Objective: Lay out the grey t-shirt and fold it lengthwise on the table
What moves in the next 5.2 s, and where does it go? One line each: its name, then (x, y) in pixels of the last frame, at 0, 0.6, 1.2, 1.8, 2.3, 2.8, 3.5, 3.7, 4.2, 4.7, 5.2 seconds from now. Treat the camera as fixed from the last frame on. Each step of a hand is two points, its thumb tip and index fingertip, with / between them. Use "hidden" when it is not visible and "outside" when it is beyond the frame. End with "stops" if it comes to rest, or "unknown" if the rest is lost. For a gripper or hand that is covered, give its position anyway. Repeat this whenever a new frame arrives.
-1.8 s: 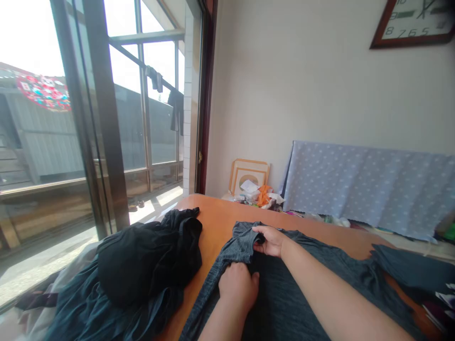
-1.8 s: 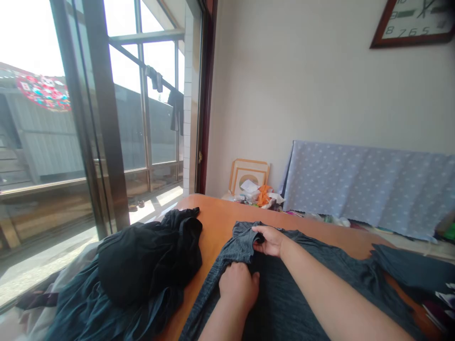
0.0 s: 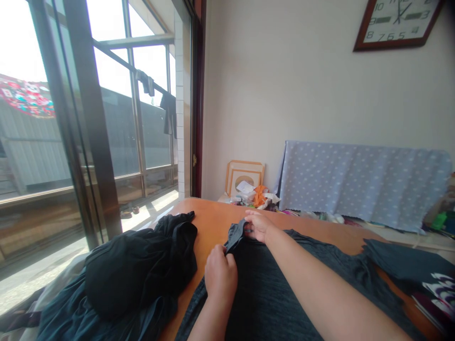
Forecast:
grey t-shirt: (277, 294) (267, 293) (274, 291) (273, 291) (276, 300) (293, 317) (293, 330) (290, 317) (297, 310) (301, 307) (296, 308)
left hand: (225, 257)/(228, 254) (219, 244)/(220, 243) (236, 258)/(237, 262) (222, 256)/(224, 254) (234, 267)/(235, 262) (224, 253)/(227, 252) (239, 269)/(238, 265) (241, 266)/(240, 263) stops
right hand: (244, 221)/(245, 211) (237, 213)/(236, 206) (251, 230)/(253, 230) (232, 220)/(233, 221) (256, 232)/(255, 231) (242, 285)/(242, 277) (262, 279)/(258, 280) (311, 257)/(307, 251) (377, 273)/(375, 269) unknown

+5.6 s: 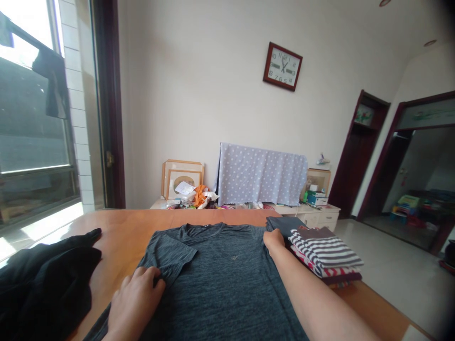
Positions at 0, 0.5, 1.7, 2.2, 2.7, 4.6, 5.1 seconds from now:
grey t-shirt: (213, 298) (212, 303) outside outside (234, 336) (238, 293) (229, 301)
left hand: (160, 280)/(160, 279) (160, 281)/(159, 280) (162, 265)/(157, 288) (168, 273)/(161, 292) (178, 281)/(169, 283) unknown
right hand: (265, 233)/(270, 233) (248, 231)/(248, 238) outside unknown

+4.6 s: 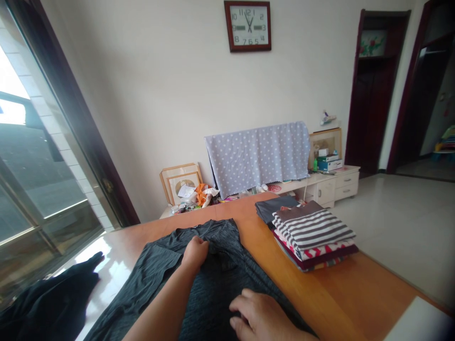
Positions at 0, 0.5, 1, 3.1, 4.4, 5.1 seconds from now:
grey t-shirt: (199, 298) (194, 308) (193, 308) (205, 268) (188, 322) outside
right hand: (238, 324)/(232, 316) (252, 287)/(249, 282) (254, 287)/(252, 283) (250, 296)/(254, 287) (256, 310)/(254, 295) outside

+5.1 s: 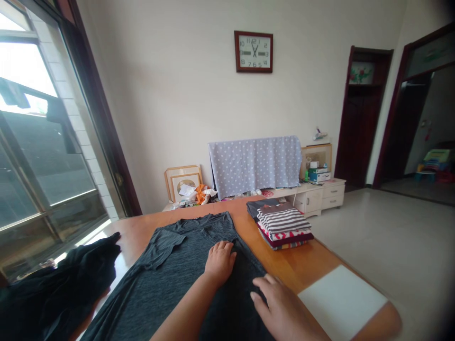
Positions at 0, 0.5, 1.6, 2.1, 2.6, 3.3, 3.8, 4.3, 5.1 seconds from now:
grey t-shirt: (196, 284) (188, 305) outside outside outside outside outside outside outside
left hand: (235, 255)/(235, 248) (206, 320)/(212, 313) outside outside outside outside outside outside outside/(236, 328)
right hand: (260, 296)/(254, 289) (261, 319)/(263, 328) (262, 334)/(264, 338) (265, 340)/(264, 337) (275, 340)/outside (305, 330)/(308, 327) (302, 333)/(307, 337) (302, 331)/outside (238, 331)/(236, 313)

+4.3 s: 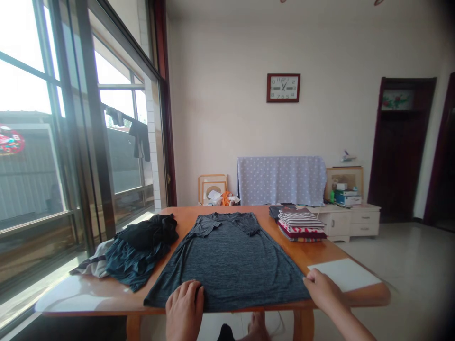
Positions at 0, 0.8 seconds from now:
grey t-shirt: (231, 258) (221, 254)
left hand: (202, 291)/(202, 287) (273, 266)/(265, 257)
right hand: (307, 279)/(311, 286) (267, 255)/(265, 251)

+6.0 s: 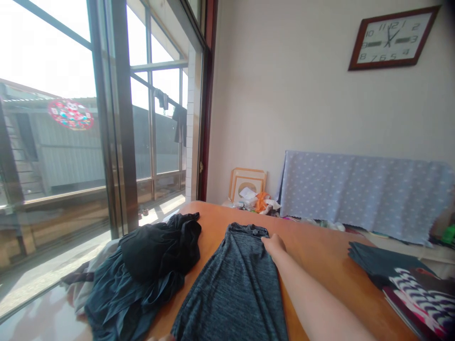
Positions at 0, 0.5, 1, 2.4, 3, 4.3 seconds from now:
grey t-shirt: (238, 289) (245, 284) (280, 299) (271, 303) (271, 303) hidden
pile of dark clothes: (142, 270) (142, 270) (142, 270) (148, 253) (156, 246) (156, 246)
right hand: (265, 238)/(269, 238) (278, 238)/(279, 241) (316, 249)/(319, 251) (328, 325)/(321, 319) (331, 322)/(324, 322) (339, 334)/(331, 330)

